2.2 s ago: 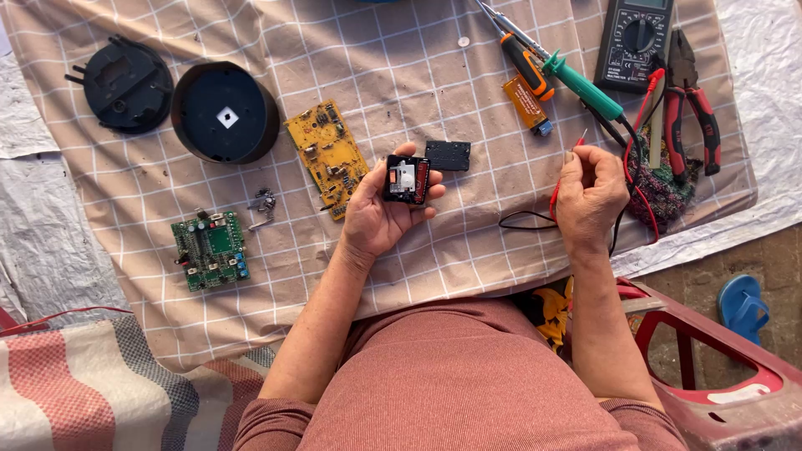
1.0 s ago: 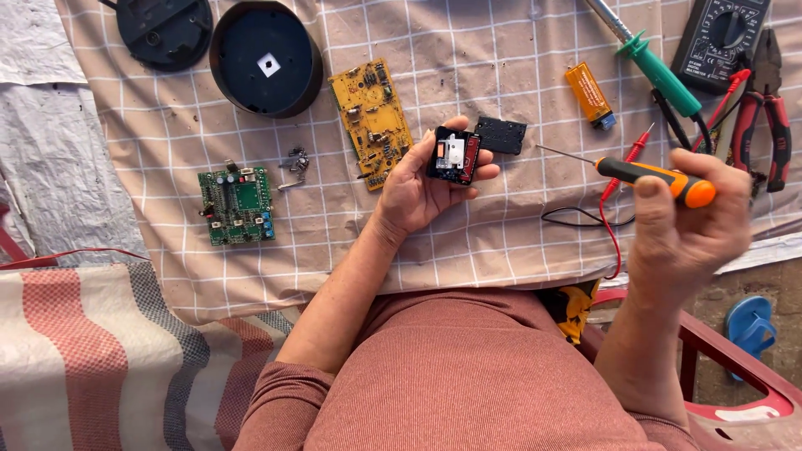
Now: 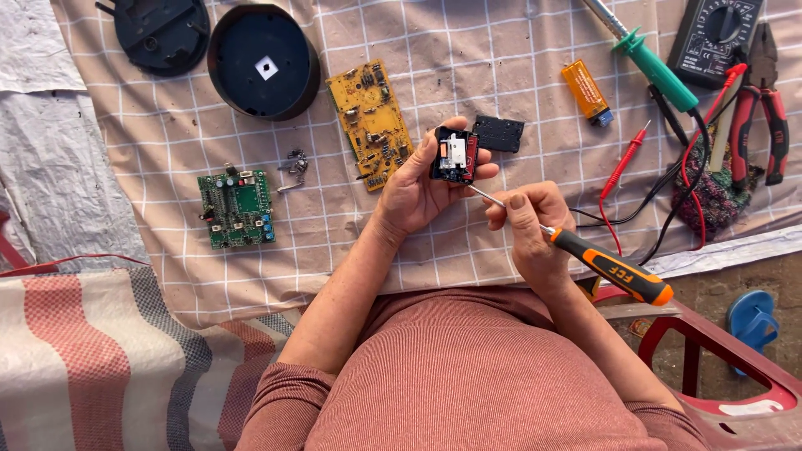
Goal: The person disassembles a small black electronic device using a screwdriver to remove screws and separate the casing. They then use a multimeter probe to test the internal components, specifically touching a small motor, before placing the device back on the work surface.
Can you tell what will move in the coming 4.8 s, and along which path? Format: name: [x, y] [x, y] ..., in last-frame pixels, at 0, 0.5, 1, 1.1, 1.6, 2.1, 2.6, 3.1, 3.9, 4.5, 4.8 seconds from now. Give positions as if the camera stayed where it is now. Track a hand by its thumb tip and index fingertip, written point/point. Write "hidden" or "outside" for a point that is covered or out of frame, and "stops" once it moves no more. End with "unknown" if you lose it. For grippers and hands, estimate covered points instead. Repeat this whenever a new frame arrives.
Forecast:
orange and black screwdriver: [581, 249] [553, 264] [525, 279] [515, 284] [558, 261] [532, 279] [582, 247] [585, 252] [547, 269] [526, 283] [546, 271]
right hand: [512, 193]/[503, 212] [483, 197]/[492, 202] [469, 212]/[473, 206] [462, 214]/[464, 205] [483, 199]/[477, 194] [471, 210]/[468, 189] [494, 189]/[499, 189] [501, 191]/[506, 193] [480, 192]/[477, 182] [473, 203]/[469, 182] [483, 194]/[478, 173]

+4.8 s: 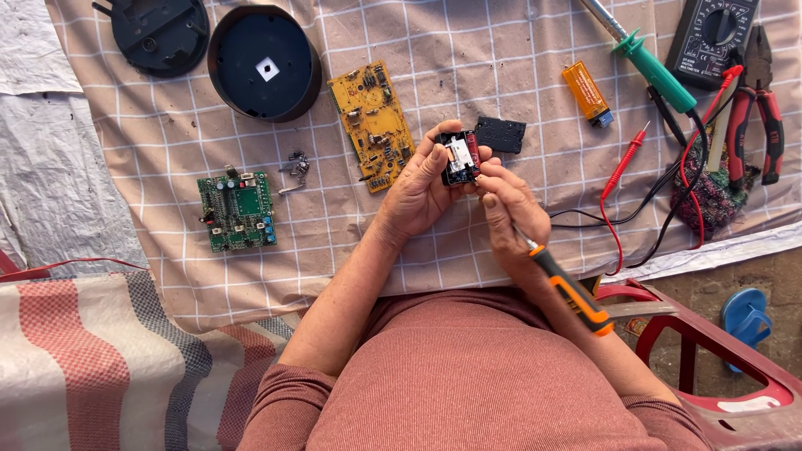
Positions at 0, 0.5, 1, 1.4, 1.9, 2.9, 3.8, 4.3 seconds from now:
orange and black screwdriver: [553, 271] [547, 271] [533, 279] [579, 240] [532, 280] [536, 276] [565, 267] [573, 261]
right hand: [488, 195]/[482, 174] [479, 194]/[474, 173] [479, 200]/[477, 176] [497, 183]/[488, 165] [477, 200]/[477, 176] [481, 197]/[477, 172] [480, 203]/[483, 194] [502, 181]/[494, 171]

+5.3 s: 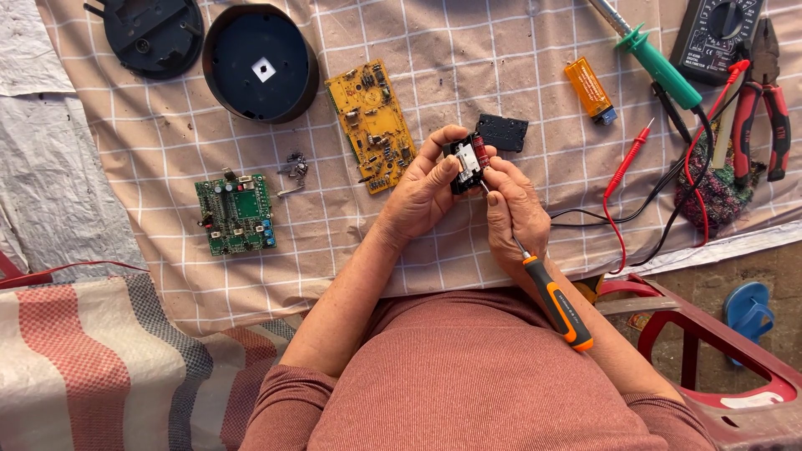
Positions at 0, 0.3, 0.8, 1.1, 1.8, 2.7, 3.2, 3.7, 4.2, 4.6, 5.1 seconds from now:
orange and black screwdriver: [543, 282] [565, 272] [585, 264] [590, 260] [583, 262] [593, 251] [574, 259] [620, 221] [557, 265] [610, 228] [613, 225]
red AA battery: [481, 154] [483, 156] [484, 156] [485, 159] [484, 158] [487, 161] [488, 158] [492, 163] [486, 155] [497, 166] [493, 167]
left hand: [454, 156]/[463, 129] [455, 154]/[468, 127] [454, 155]/[468, 127] [454, 155]/[468, 129] [456, 159]/[466, 131] [463, 163]/[476, 133] [469, 168]/[477, 135] [469, 166]/[479, 134] [467, 169]/[471, 138] [471, 167]/[481, 136] [464, 163]/[479, 132]
right hand: [493, 192]/[488, 169] [504, 184]/[495, 167] [513, 182]/[500, 168] [517, 180]/[498, 169] [513, 180]/[497, 166] [511, 177]/[498, 171] [505, 175]/[499, 165] [523, 170]/[511, 166] [495, 180]/[498, 165] [518, 165]/[510, 159] [524, 173]/[513, 164]

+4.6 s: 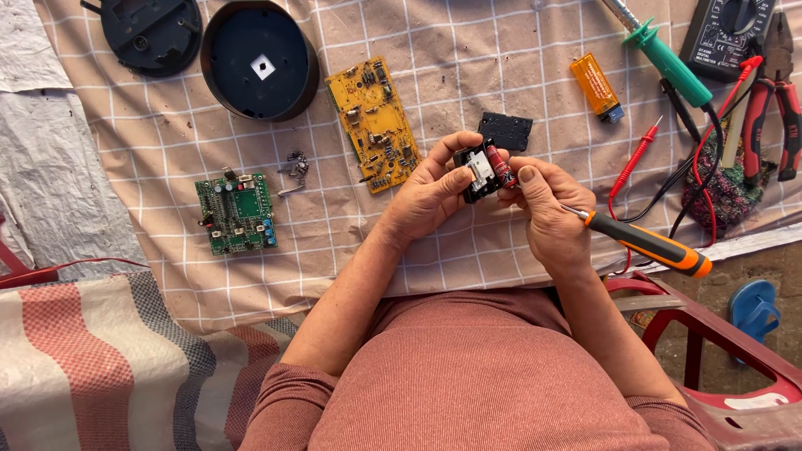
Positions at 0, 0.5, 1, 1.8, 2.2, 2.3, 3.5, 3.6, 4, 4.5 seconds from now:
orange and black screwdriver: [615, 231] [618, 227] [594, 252] [645, 232] [657, 242] [657, 254] [605, 264] [601, 261] stops
red AA battery: [500, 167] [497, 167] [498, 169] [543, 151] stops
left hand: [474, 168]/[484, 136] [466, 164]/[482, 132] [471, 167]/[483, 133] [448, 148]/[474, 126] stops
right hand: [522, 165]/[514, 158] [528, 174]/[517, 164] [493, 190]/[512, 192] [547, 162]/[567, 186] [584, 155]/[583, 181] [588, 165]/[584, 189] [506, 204]/[513, 203] [504, 204]/[510, 203] [502, 200]/[508, 198] [510, 196]/[510, 200]

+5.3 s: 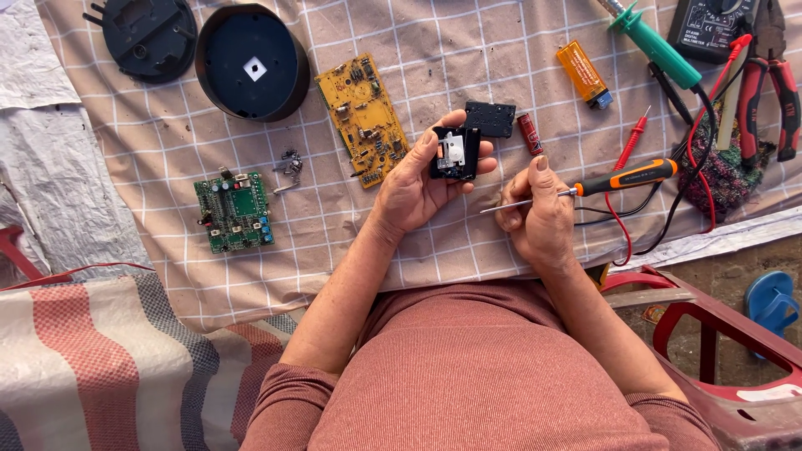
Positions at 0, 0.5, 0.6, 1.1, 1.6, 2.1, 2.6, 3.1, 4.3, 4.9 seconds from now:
orange and black screwdriver: [600, 183] [601, 194] [606, 214] [585, 238] [573, 228] [571, 224] [629, 203] [614, 95] stops
left hand: [431, 134]/[462, 113] [433, 134]/[462, 113] [433, 134]/[461, 113] [432, 134]/[462, 113] [435, 134]/[463, 113] [435, 134]/[463, 113] [434, 135]/[463, 114] [435, 137]/[463, 117] [444, 149]/[467, 119] [446, 154]/[470, 124]
right hand: [544, 156]/[517, 190] [537, 171]/[511, 198] [521, 176]/[510, 194] [487, 182]/[491, 174] [478, 176]/[480, 168] [477, 175]/[479, 167] [523, 163]/[509, 190] [582, 141]/[607, 179] [450, 189]/[470, 141] [452, 186]/[460, 151]

